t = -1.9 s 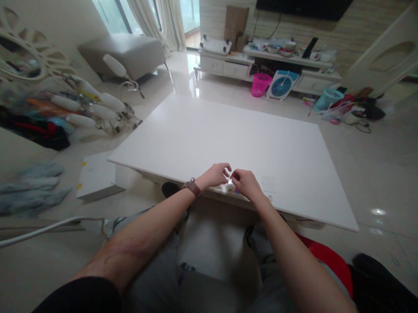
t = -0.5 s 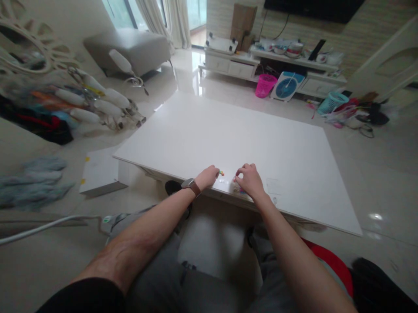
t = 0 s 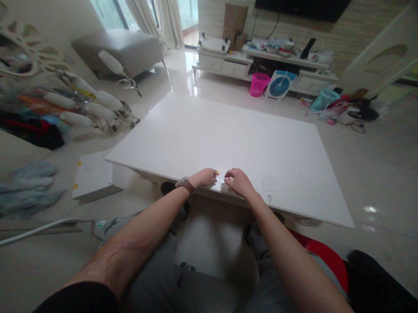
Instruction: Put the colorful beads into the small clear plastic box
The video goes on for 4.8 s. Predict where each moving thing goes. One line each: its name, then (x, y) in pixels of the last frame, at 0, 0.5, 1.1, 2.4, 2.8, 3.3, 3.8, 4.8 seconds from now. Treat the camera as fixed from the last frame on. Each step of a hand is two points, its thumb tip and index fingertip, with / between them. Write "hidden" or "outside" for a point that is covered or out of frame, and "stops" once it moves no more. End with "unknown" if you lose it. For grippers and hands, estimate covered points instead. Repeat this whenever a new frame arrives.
small orange bead: (217, 174) (224, 173) (229, 169) hidden hidden hidden hidden hidden
left hand: (216, 180)/(216, 180) (229, 170)/(221, 178) (228, 171)/(224, 175) (224, 172)/(222, 170) (227, 173)/(225, 170) (230, 177)/(230, 172) (230, 174)/(227, 170) (219, 172)/(222, 168)
right hand: (226, 179)/(225, 180) (222, 173)/(222, 173) (229, 170)/(229, 171) (230, 178)/(232, 183) (233, 170)/(231, 170) (229, 175)/(227, 175) (229, 174)/(226, 174) (232, 177)/(233, 179)

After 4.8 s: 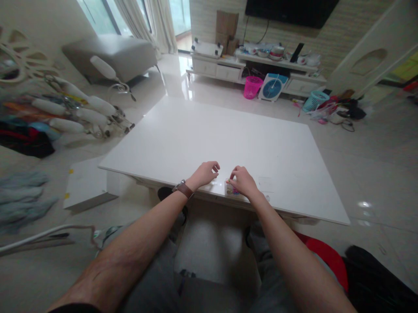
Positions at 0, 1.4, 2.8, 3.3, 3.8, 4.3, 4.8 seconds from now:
small green bead: hidden hidden (230, 168) (232, 170) (229, 183) hidden hidden
left hand: (217, 175)/(220, 171) (214, 180)/(217, 181) (230, 171)/(228, 167) (229, 167)/(225, 164) (227, 165)/(223, 162) stops
right hand: (230, 180)/(231, 182) (233, 177)/(232, 178) (228, 172)/(227, 166) (235, 172)/(233, 172) (229, 182)/(230, 183) (229, 182)/(230, 185) (232, 184)/(228, 184)

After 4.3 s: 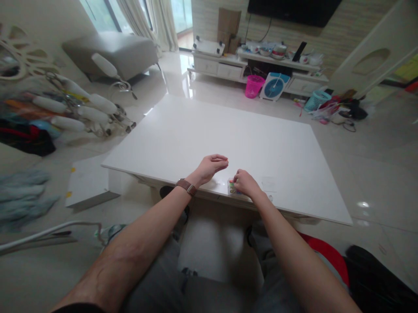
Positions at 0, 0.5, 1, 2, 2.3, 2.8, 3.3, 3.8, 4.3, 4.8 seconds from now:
small yellow bead: hidden hidden hidden (233, 171) (232, 171) (234, 173) (232, 183) (231, 183) hidden hidden
left hand: (230, 163)/(226, 160) (232, 163)/(227, 161) (230, 163)/(227, 161) (235, 171)/(231, 170) (234, 172)/(231, 170) (234, 174)/(230, 172) (233, 170)/(228, 168) (234, 170)/(229, 168) (235, 171)/(229, 170) (235, 172)/(233, 173)
right hand: (232, 181)/(233, 184) (235, 184)/(231, 183) (235, 184)/(234, 185) (231, 171)/(230, 170) (230, 172)/(230, 170) (236, 172)/(234, 173) (231, 182)/(233, 184) (231, 182)/(232, 185) (236, 175)/(233, 175) (231, 172)/(230, 174)

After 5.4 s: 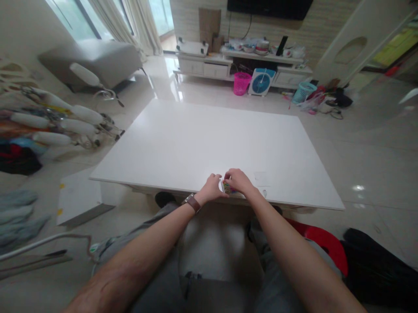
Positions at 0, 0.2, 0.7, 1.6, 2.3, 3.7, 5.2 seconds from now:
clear plastic lid: (261, 177) (261, 177) (261, 177) (261, 177) (261, 177) (259, 181) (233, 182)
left hand: (227, 198)/(223, 179) (227, 196)/(224, 181) (227, 194)/(224, 183) (227, 194)/(224, 183) (227, 194)/(225, 184) (226, 190)/(225, 180) (229, 193)/(232, 179)
right hand: (225, 181)/(225, 181) (225, 180)/(224, 182) (226, 181)/(225, 183) (227, 181)/(226, 183) (227, 182)/(225, 184) (262, 185)/(254, 176) (236, 192)/(233, 180)

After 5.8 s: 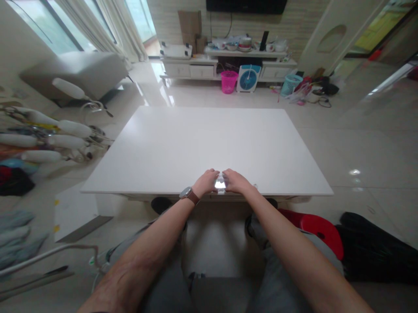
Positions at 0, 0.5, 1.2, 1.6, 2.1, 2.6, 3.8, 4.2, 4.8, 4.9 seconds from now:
small clear plastic box of beads: (220, 184) (220, 184) (219, 185) (220, 184) (220, 184) (220, 184) (213, 157) (201, 164) stops
clear plastic lid: (220, 181) (220, 181) (218, 182) (219, 181) (219, 181) (220, 181) (212, 154) (200, 162) stops
left hand: (217, 191)/(220, 177) (216, 192)/(220, 177) (215, 192)/(218, 177) (215, 191)/(218, 178) (215, 189)/(218, 179) (214, 190)/(218, 180) (205, 142)/(210, 152) (203, 139)/(206, 155) (207, 141)/(211, 159) (203, 140)/(215, 151)
right hand: (225, 189)/(222, 178) (226, 188)/(222, 178) (224, 188)/(221, 178) (224, 189)/(221, 179) (225, 190)/(221, 178) (226, 189)/(222, 180) (211, 161)/(217, 148) (215, 156)/(216, 147) (229, 154)/(234, 131) (226, 157)/(234, 131)

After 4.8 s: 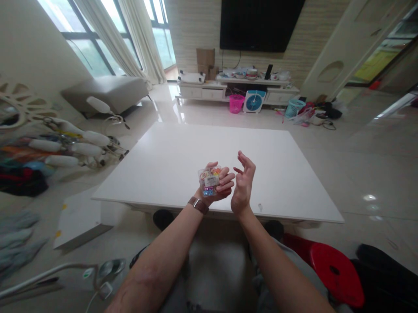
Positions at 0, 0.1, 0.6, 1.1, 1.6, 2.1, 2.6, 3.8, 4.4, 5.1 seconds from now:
small clear plastic box of beads: (209, 182) (208, 181) (207, 175) (218, 177) (218, 169) (229, 168) (228, 168) (226, 169) (223, 175) (224, 177)
clear plastic lid: (209, 181) (208, 181) (207, 174) (218, 177) (219, 168) (229, 167) (228, 167) (227, 167) (223, 174) (224, 175)
left hand: (216, 161)/(219, 178) (213, 160)/(223, 171) (207, 158)/(215, 149) (205, 150)/(227, 153) (213, 163)/(218, 151) (227, 161)/(229, 163) (223, 160)/(227, 162) (224, 160)/(231, 165) (220, 159)/(227, 169) (222, 162)/(228, 171)
right hand: (236, 175)/(242, 154) (233, 177)/(242, 155) (205, 185)/(212, 170) (222, 186)/(219, 166) (228, 169)/(229, 168) (235, 166)/(238, 159) (235, 166)/(237, 159) (224, 170)/(229, 160) (221, 185)/(219, 163) (221, 185)/(221, 167)

